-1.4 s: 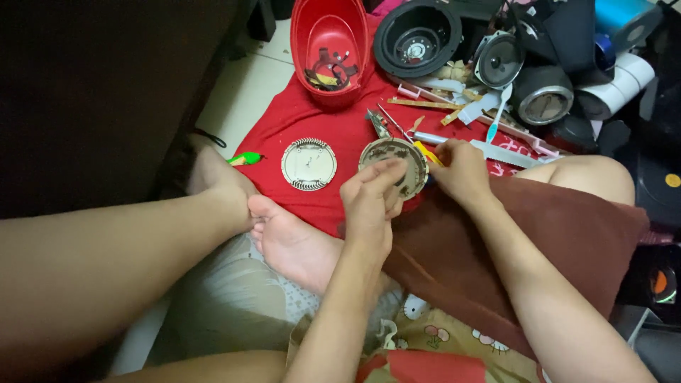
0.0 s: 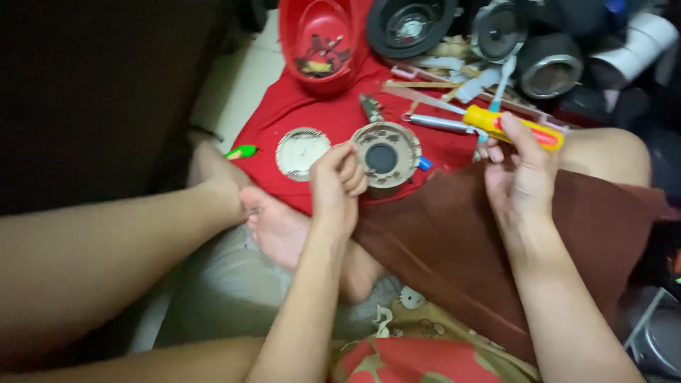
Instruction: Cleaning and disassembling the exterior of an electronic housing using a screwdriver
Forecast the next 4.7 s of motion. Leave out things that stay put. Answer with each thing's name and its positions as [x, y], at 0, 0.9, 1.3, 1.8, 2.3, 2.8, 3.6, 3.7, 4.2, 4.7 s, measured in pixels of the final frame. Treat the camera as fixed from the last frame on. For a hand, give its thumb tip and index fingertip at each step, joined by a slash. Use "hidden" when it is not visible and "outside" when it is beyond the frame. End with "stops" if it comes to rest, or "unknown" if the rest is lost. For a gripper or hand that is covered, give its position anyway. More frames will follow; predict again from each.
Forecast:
yellow and red screwdriver: [481, 118] [534, 128] [530, 127] [534, 131] [530, 130] [517, 131] [495, 123] [492, 122] [482, 120] [474, 119]
small metal screw: hidden [393, 152] [391, 152] [397, 162] [405, 159] [404, 169] [398, 171] [397, 170] [394, 171] [391, 171]
left hand: [345, 145]/[351, 153] [381, 148]/[382, 163] [380, 147]/[381, 162] [387, 155]/[386, 171] [340, 135]/[354, 158] [344, 144]/[355, 165] stops
right hand: [510, 121]/[518, 115] [588, 99]/[566, 115] [583, 100]/[559, 116] [586, 103]/[564, 117] [579, 100]/[563, 118] [544, 100]/[532, 123] [518, 86]/[514, 108] [514, 86]/[511, 106] [501, 83]/[502, 101] [486, 83]/[494, 94]

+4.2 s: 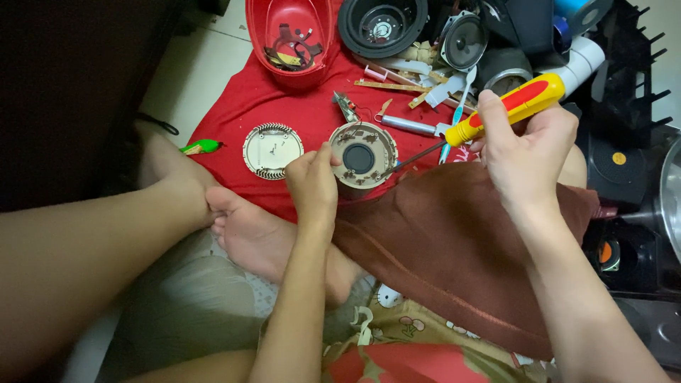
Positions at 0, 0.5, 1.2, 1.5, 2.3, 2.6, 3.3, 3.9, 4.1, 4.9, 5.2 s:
yellow and red screwdriver: [470, 128] [465, 127] [454, 129] [452, 130] [451, 155] [448, 172] [447, 174] [443, 175] [440, 174] [432, 144] [442, 137]
left hand: [326, 147]/[337, 173] [325, 148]/[337, 172] [326, 147]/[337, 171] [326, 147]/[339, 171] [325, 147]/[339, 171] [326, 147]/[339, 169] [327, 149]/[340, 171] [327, 148]/[340, 171] [327, 149]/[341, 170] [398, 165]/[391, 154] [412, 169]/[407, 155]
right hand: [491, 94]/[489, 111] [479, 93]/[484, 104] [467, 98]/[476, 110] [465, 101]/[472, 113] [463, 134]/[470, 146] [458, 155]/[471, 159] [457, 157]/[468, 163] [452, 158]/[463, 165] [450, 157]/[461, 164] [420, 131]/[444, 135] [413, 133]/[440, 115]

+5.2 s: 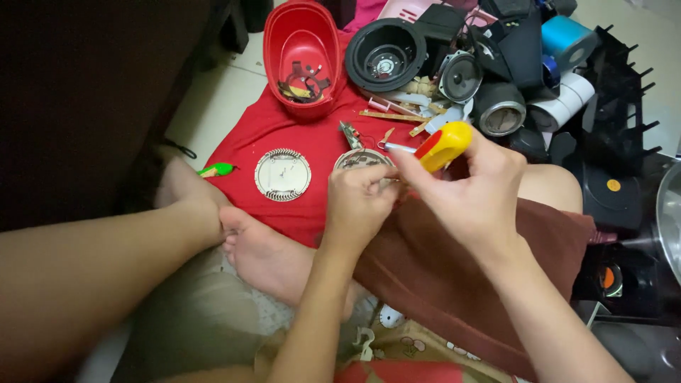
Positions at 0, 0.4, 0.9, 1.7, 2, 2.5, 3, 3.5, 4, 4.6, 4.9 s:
yellow and red screwdriver: [428, 157] [421, 162] [425, 167] [428, 170] [429, 167] [423, 171] [424, 166] [424, 168] [421, 170] [427, 161] [423, 168]
left hand: [404, 187]/[399, 174] [396, 188]/[401, 174] [401, 190]/[409, 179] [401, 195]/[408, 184] [399, 194]/[404, 184] [396, 195]/[401, 182] stops
right hand: [403, 154]/[425, 139] [436, 179]/[423, 132] [420, 157]/[481, 150] [431, 185]/[470, 153] [425, 164]/[484, 160] [452, 185]/[459, 151] [420, 169]/[475, 152] [418, 170]/[477, 150] [440, 183]/[455, 146] [425, 156]/[484, 149] [434, 180]/[463, 150]

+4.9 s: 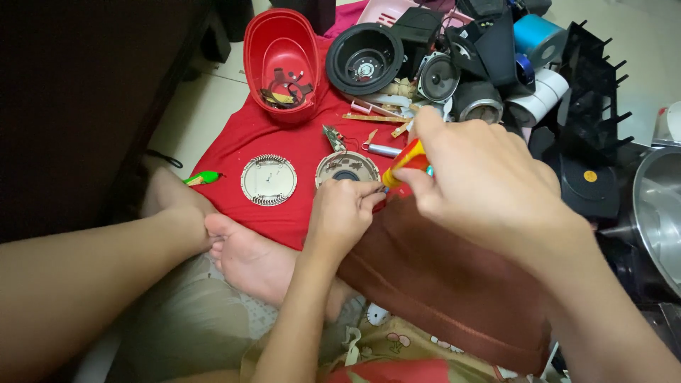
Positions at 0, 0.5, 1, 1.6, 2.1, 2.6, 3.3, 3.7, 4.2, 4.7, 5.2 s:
yellow and red screwdriver: [401, 166] [401, 164] [402, 168] [401, 168] [400, 168] [398, 164] [405, 168] [402, 168] [413, 159] [444, 131] [426, 137]
left hand: [376, 195]/[379, 185] [374, 197]/[378, 187] [373, 198]/[378, 190] [374, 197]/[377, 188] [373, 199]/[377, 193] [372, 197]/[374, 193] [314, 183]/[308, 176] [316, 186]/[309, 180] [313, 186]/[306, 183] [320, 173]/[313, 174] [265, 197]/[259, 196]
right hand: [412, 177]/[439, 147] [399, 170]/[450, 158] [403, 172]/[450, 150] [415, 180]/[428, 152] [406, 178]/[429, 154] [399, 169]/[443, 147] [408, 171]/[439, 146] [399, 168]/[431, 145] [414, 134]/[438, 149] [468, 142]/[460, 157] [446, 150]/[442, 158]

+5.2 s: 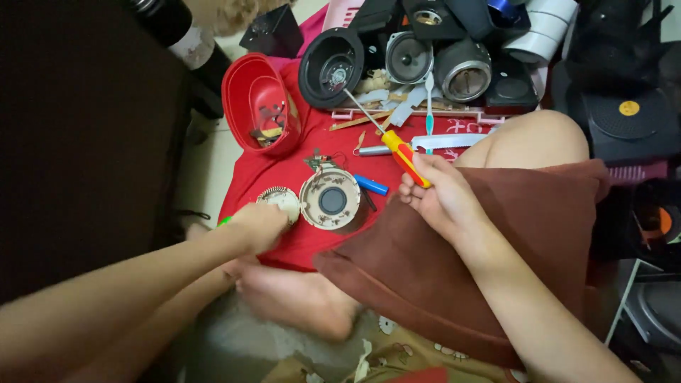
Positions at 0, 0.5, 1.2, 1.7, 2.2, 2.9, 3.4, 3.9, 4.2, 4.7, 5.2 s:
yellow and red screwdriver: [393, 143] [381, 164] [375, 164] [374, 166] [374, 164] [373, 161] [372, 159] [399, 138] [398, 154] [423, 199] [396, 219]
left hand: [275, 234]/[271, 233] [162, 211]/[154, 200] [171, 198]/[172, 186] [229, 167]/[219, 160] [241, 193]/[219, 202] [238, 174]/[232, 191] [279, 173]/[276, 195] [395, 161]/[396, 175] [244, 176]/[242, 186] [228, 183]/[233, 179] [231, 179]/[255, 146]
right hand: [416, 151]/[419, 157] [411, 177]/[406, 178] [403, 174]/[401, 175] [401, 173]/[399, 174] [401, 170]/[399, 172] [400, 166]/[398, 169] [401, 163]/[400, 166] [430, 144]/[427, 159] [446, 136]/[441, 164] [441, 139]/[410, 157] [376, 170]/[365, 173]

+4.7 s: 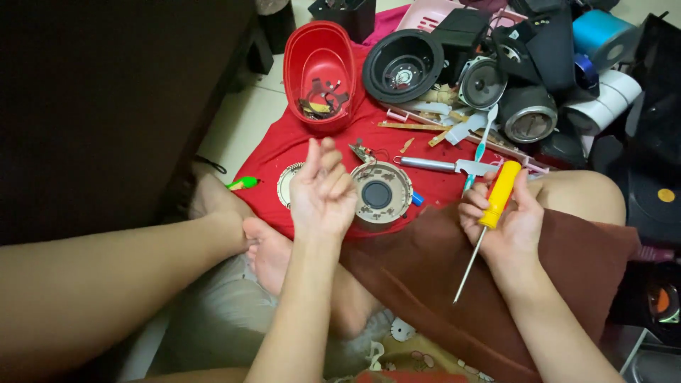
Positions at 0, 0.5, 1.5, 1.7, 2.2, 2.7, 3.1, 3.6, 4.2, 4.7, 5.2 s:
yellow and red screwdriver: [491, 217] [477, 228] [426, 192] [426, 190] [429, 188] [449, 203] [451, 206] [452, 206] [449, 194] [452, 192] [455, 200]
bunch of small silver screws: hidden [343, 177] [380, 193] [378, 193] [376, 195] [372, 195] [373, 196] [375, 196] [390, 210] hidden hidden
left hand: [309, 142]/[321, 141] [325, 140]/[360, 115] [341, 155]/[412, 141] [343, 154]/[412, 140] [345, 155]/[410, 143] [341, 151]/[409, 139] [342, 152]/[409, 138] [345, 153]/[413, 138] [397, 171]/[417, 179] [410, 176]/[418, 183] [414, 177]/[421, 184]
right hand: [531, 166]/[491, 174] [475, 176]/[455, 176] [364, 199]/[384, 182] [374, 199]/[390, 180] [391, 194]/[402, 178] [418, 171]/[421, 177] [415, 172]/[418, 172] [415, 172]/[420, 174] [412, 178]/[422, 173] [416, 180]/[428, 177] [415, 182]/[427, 179]

